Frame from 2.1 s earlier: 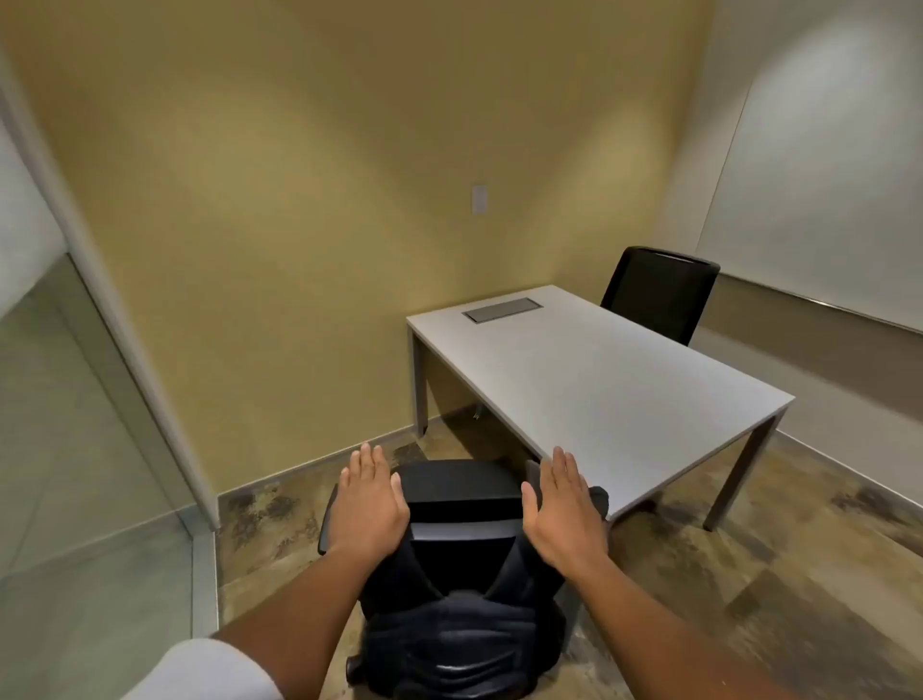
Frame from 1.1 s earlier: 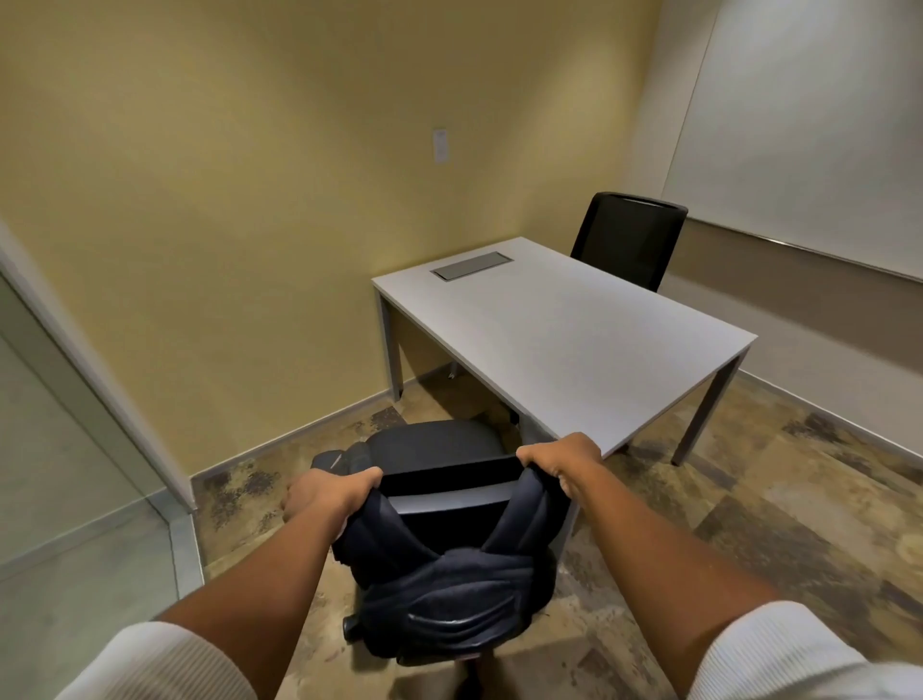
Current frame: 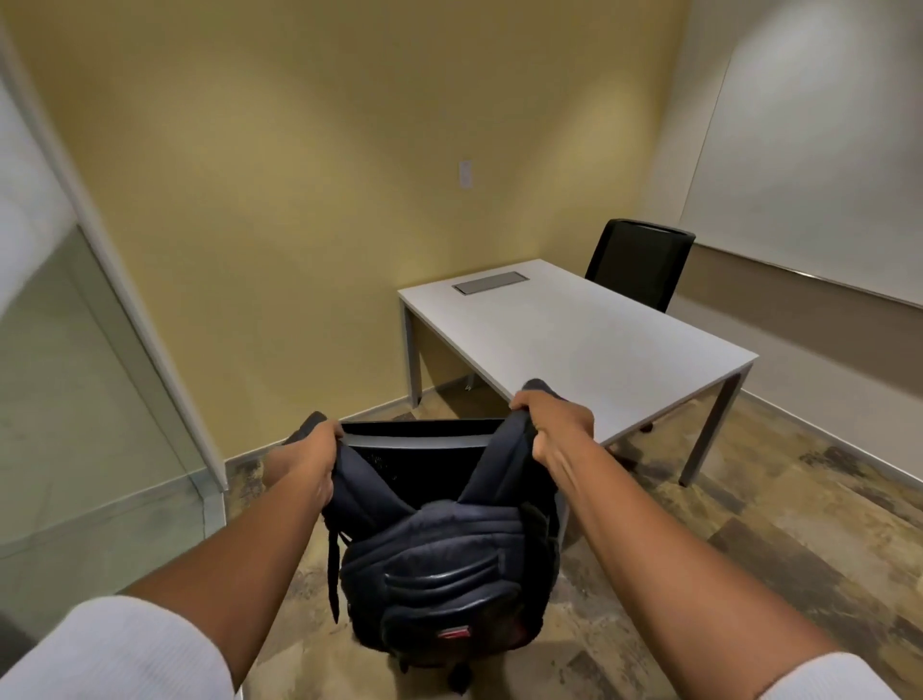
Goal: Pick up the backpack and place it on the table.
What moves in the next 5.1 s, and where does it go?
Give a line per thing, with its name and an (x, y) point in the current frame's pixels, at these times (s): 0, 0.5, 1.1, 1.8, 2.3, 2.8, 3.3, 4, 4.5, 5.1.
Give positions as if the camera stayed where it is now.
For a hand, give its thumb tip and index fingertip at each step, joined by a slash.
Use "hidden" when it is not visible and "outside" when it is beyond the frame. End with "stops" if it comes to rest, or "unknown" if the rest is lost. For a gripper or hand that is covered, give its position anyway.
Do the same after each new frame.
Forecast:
black backpack with red logo: (447, 577) (494, 571) (417, 476) (215, 279) (258, 248) (309, 229) (320, 225) (363, 215) (399, 213) (432, 221)
left hand: (345, 427)/(325, 451) (291, 400)/(304, 451) (208, 246)/(247, 274) outside/(33, 21) (138, 92)/(162, 119) (244, 126)/(253, 140) (289, 149)/(294, 156) (344, 160)/(347, 160) (384, 165)/(383, 168) (422, 175)/(424, 180)
right hand: (504, 396)/(531, 405) (498, 253)/(494, 248) (554, 73)/(565, 61) (353, 41)/(349, 75) (350, 96)/(341, 122) (383, 124)/(377, 144) (385, 146)/(380, 162) (415, 153)/(409, 164) (439, 162)/(438, 170) (460, 170)/(472, 177)

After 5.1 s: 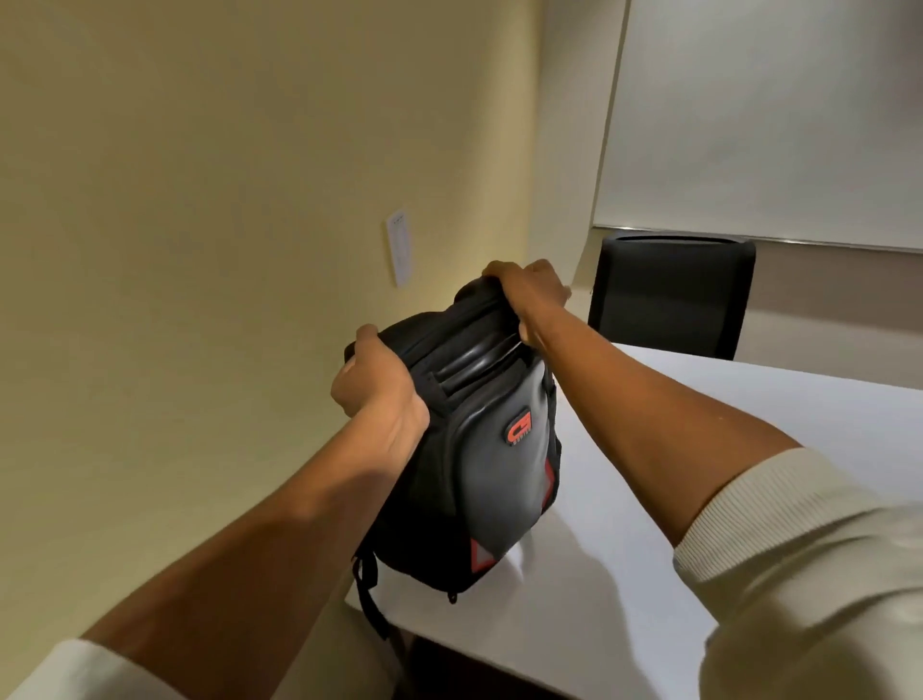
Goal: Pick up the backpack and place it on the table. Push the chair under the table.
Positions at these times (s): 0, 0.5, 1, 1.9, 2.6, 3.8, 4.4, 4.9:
black backpack with red logo: (464, 455) (450, 404) stops
left hand: (375, 330)/(390, 343) (392, 325)/(405, 331) (398, 336)/(407, 357) (492, 431)/(494, 449) outside unknown
right hand: (484, 267)/(511, 273) (447, 265)/(464, 268) (455, 271)/(462, 280) (544, 432)/(578, 396) outside unknown

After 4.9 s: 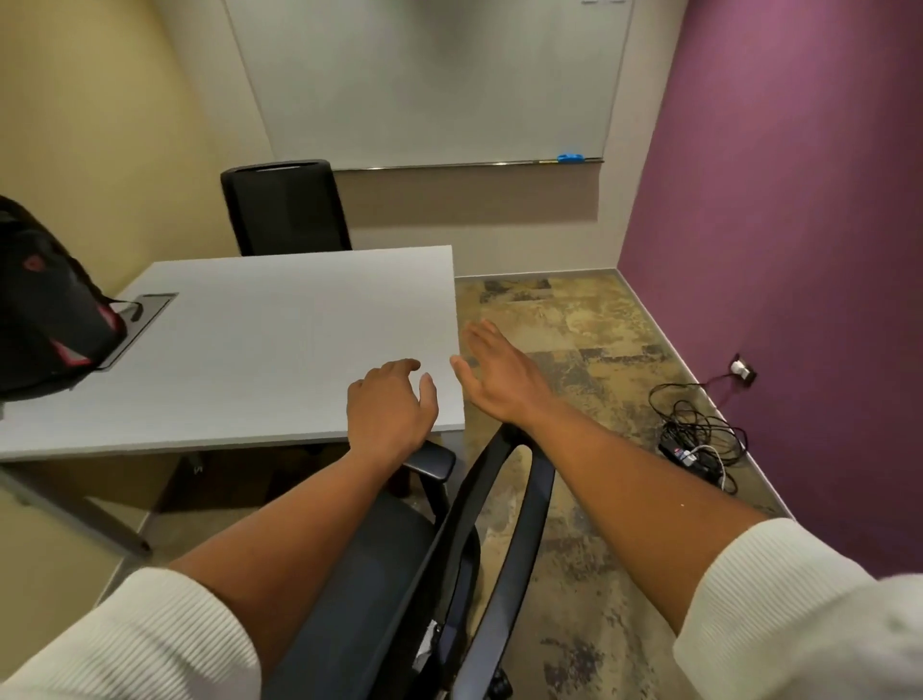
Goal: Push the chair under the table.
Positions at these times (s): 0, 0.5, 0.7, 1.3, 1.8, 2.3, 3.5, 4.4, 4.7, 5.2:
black wheeled office chair: (425, 585) (425, 585) (425, 585) (378, 596) (362, 581) (322, 567) (214, 504) (105, 478) (86, 469) (31, 465)
left hand: (427, 374)/(415, 364) (424, 465)/(400, 464) (427, 538)/(396, 539) (378, 595)/(357, 591) (303, 577)/(276, 577) (187, 546)/(166, 542) (45, 434)/(31, 430) outside outside/(4, 372) outside
right hand: (457, 356)/(466, 328) (468, 406)/(452, 375) (478, 450)/(457, 417) (463, 471)/(443, 440) (420, 469)/(409, 442) (333, 469)/(346, 438) (182, 418)/(225, 394) (99, 398)/(155, 380) (101, 391)/(154, 374) (85, 381)/(134, 365)

